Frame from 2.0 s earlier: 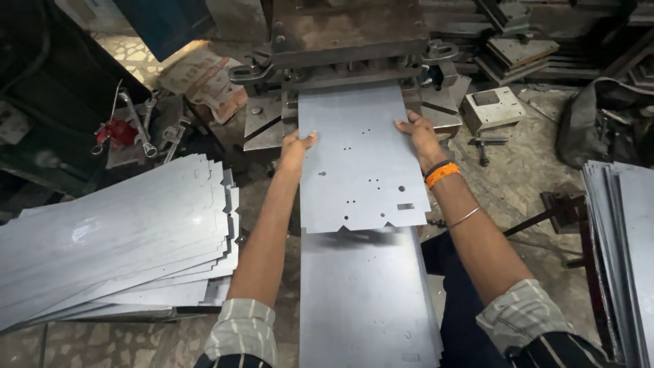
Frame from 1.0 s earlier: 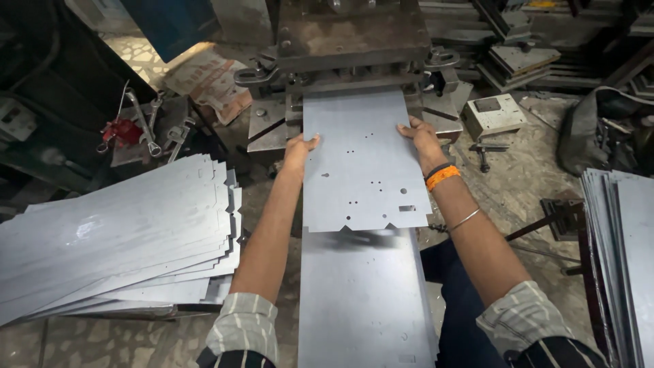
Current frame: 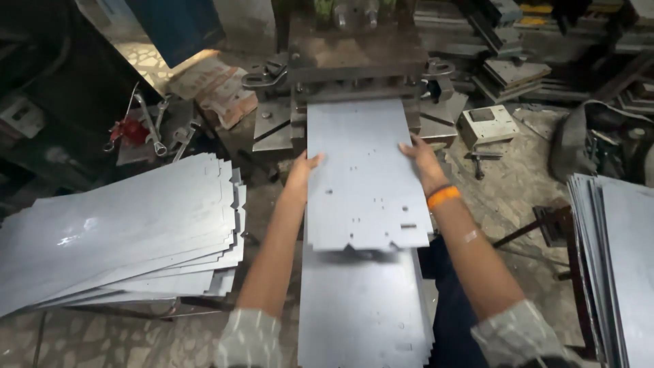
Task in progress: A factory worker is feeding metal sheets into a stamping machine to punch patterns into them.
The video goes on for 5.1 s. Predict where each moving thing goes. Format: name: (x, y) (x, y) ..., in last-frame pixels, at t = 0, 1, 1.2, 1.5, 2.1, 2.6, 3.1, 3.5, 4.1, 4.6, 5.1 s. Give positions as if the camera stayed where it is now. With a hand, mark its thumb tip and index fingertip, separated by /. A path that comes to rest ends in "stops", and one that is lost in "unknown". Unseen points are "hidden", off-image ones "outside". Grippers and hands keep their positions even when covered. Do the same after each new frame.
punched grey metal sheet: (363, 166) (356, 231) stops
punched grey metal sheet: (118, 223) (118, 223) (118, 223) (118, 223) (150, 244) (318, 275) (376, 245) (385, 203) (361, 149) stops
left hand: (325, 158)/(319, 150) (289, 253)/(277, 243) (251, 244)/(242, 237) (207, 232)/(181, 222) (157, 289)/(165, 286) (285, 313)/(274, 287) (347, 284)/(334, 264) (331, 208)/(333, 206) (322, 137)/(318, 134) (329, 133)/(323, 134) (327, 136)/(325, 135)
right hand: (403, 147)/(411, 136) (395, 245)/(403, 225) (362, 232)/(357, 218) (264, 235)/(266, 223) (245, 250)/(251, 251) (433, 234)/(415, 249) (447, 253)/(436, 237) (447, 239)/(446, 217) (400, 141)/(403, 132) stops

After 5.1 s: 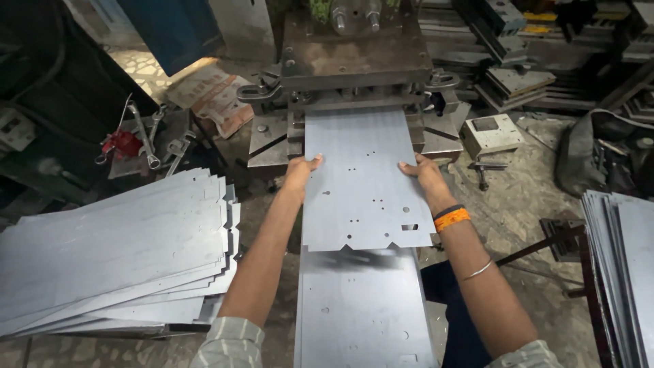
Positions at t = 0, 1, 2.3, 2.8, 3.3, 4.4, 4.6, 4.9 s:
punched grey metal sheet: (363, 170) (358, 188) (357, 304) stops
punched grey metal sheet: (112, 243) (112, 243) (112, 243) (124, 255) (216, 271) (377, 234) (368, 207) (355, 171)
left hand: (320, 158)/(318, 157) (316, 181)/(309, 174) (174, 234)/(144, 225) (193, 265)/(167, 252) (190, 320)/(182, 311) (322, 236)/(321, 229) (308, 216)/(310, 206) (323, 158)/(310, 151)
right hand: (400, 166)/(404, 155) (400, 187)/(410, 173) (269, 273)/(267, 255) (230, 249)/(239, 244) (369, 288)/(356, 287) (443, 242)/(441, 229) (417, 192)/(421, 186) (395, 152)/(397, 140)

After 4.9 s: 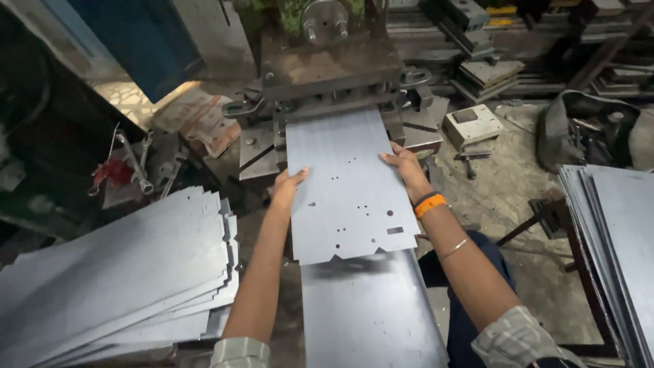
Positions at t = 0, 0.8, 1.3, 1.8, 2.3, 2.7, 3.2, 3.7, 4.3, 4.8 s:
punched grey metal sheet: (347, 177) (350, 172) (347, 172) (348, 174) (353, 200) (367, 274) (350, 252) stops
punched grey metal sheet: (112, 266) (112, 266) (112, 266) (112, 266) (112, 266) (112, 266) (112, 266) (78, 290) (189, 273) (307, 271)
left hand: (315, 168)/(302, 162) (312, 164)/(305, 158) (309, 165)/(302, 160) (308, 167)/(301, 163) (306, 212)/(304, 207) (328, 296)/(321, 293) (199, 248)/(184, 241) (209, 264)/(188, 256) (158, 319)/(147, 322) (276, 352)/(275, 339)
right hand: (382, 155)/(383, 143) (385, 150)/(387, 139) (382, 151)/(384, 140) (381, 152)/(387, 141) (399, 199)/(400, 185) (408, 258)/(409, 251) (352, 236)/(349, 230) (215, 255)/(216, 258) (277, 274)/(270, 305) (360, 295)/(357, 265)

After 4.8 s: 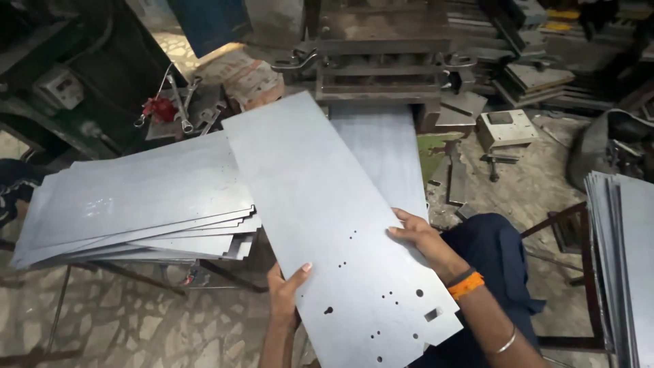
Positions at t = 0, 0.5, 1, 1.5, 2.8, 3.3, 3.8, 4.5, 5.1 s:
punched grey metal sheet: (332, 225) (404, 201) (390, 138) (393, 139) (390, 138) (396, 222) (379, 223) (386, 241) (386, 241)
punched grey metal sheet: (138, 196) (138, 196) (138, 196) (138, 196) (138, 196) (138, 196) (138, 196) (161, 214) (259, 211)
left hand: (306, 270)/(304, 261) (375, 219)/(365, 216) (362, 127)/(355, 120) (362, 125)/(357, 122) (358, 125)/(352, 125) (355, 227)/(350, 214) (331, 222)/(320, 207) (247, 204)/(240, 192) (224, 228)/(218, 227)
right hand: (393, 234)/(392, 213) (460, 225)/(463, 207) (428, 119)/(437, 117) (435, 122)/(437, 113) (430, 129)/(439, 121) (448, 226)/(449, 212) (421, 213)/(429, 200) (265, 216)/(274, 216) (373, 176)/(360, 190)

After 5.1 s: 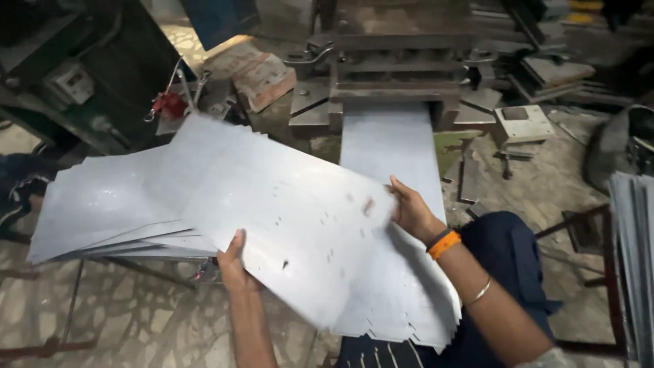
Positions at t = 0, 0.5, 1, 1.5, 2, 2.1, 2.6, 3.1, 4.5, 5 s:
punched grey metal sheet: (271, 210) (370, 215) (412, 194) (397, 150) (398, 137) (402, 137) (401, 136) (401, 136) (413, 205) (410, 221)
left hand: (241, 230)/(233, 229) (349, 242)/(339, 233) (392, 201)/(382, 195) (370, 143)/(364, 130) (371, 120)/(364, 115) (374, 120)/(368, 115) (373, 122)/(369, 124) (371, 123)/(366, 124) (380, 245)/(374, 223) (374, 259)/(373, 244)
right hand: (396, 176)/(382, 190) (436, 227)/(434, 206) (479, 204)/(479, 191) (455, 135)/(451, 127) (448, 120)/(450, 112) (454, 122)/(455, 114) (448, 121)/(450, 113) (445, 121)/(448, 114) (468, 244)/(470, 217) (464, 261)/(462, 235)

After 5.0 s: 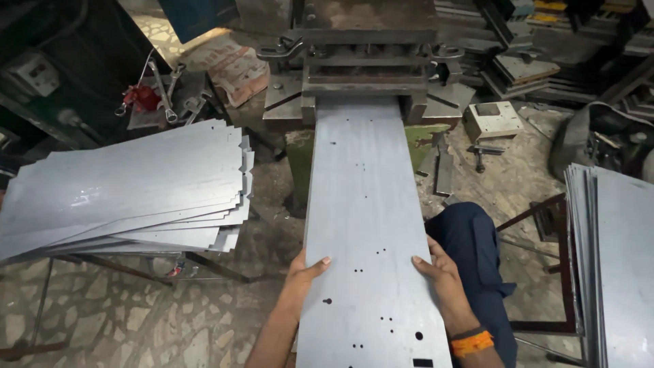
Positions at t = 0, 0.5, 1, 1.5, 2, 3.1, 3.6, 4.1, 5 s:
punched grey metal sheet: (368, 223) (390, 162) stops
punched grey metal sheet: (125, 182) (125, 182) (113, 199) (192, 201) (318, 224) (371, 125) (369, 123) (373, 123) (375, 133)
left hand: (326, 264)/(327, 248) (265, 201)/(250, 195) (213, 189)/(190, 185) (153, 233)/(167, 226) (277, 231)/(268, 215) (324, 105)/(328, 107) (337, 100)/(333, 98) (340, 101)/(333, 100) (337, 117)/(332, 112)
right hand: (414, 263)/(414, 236) (389, 213)/(400, 195) (256, 200)/(262, 195) (267, 204)/(271, 207) (399, 204)/(375, 214) (416, 102)/(417, 100) (407, 91)/(408, 89) (411, 95)/(414, 94) (409, 107)/(418, 100)

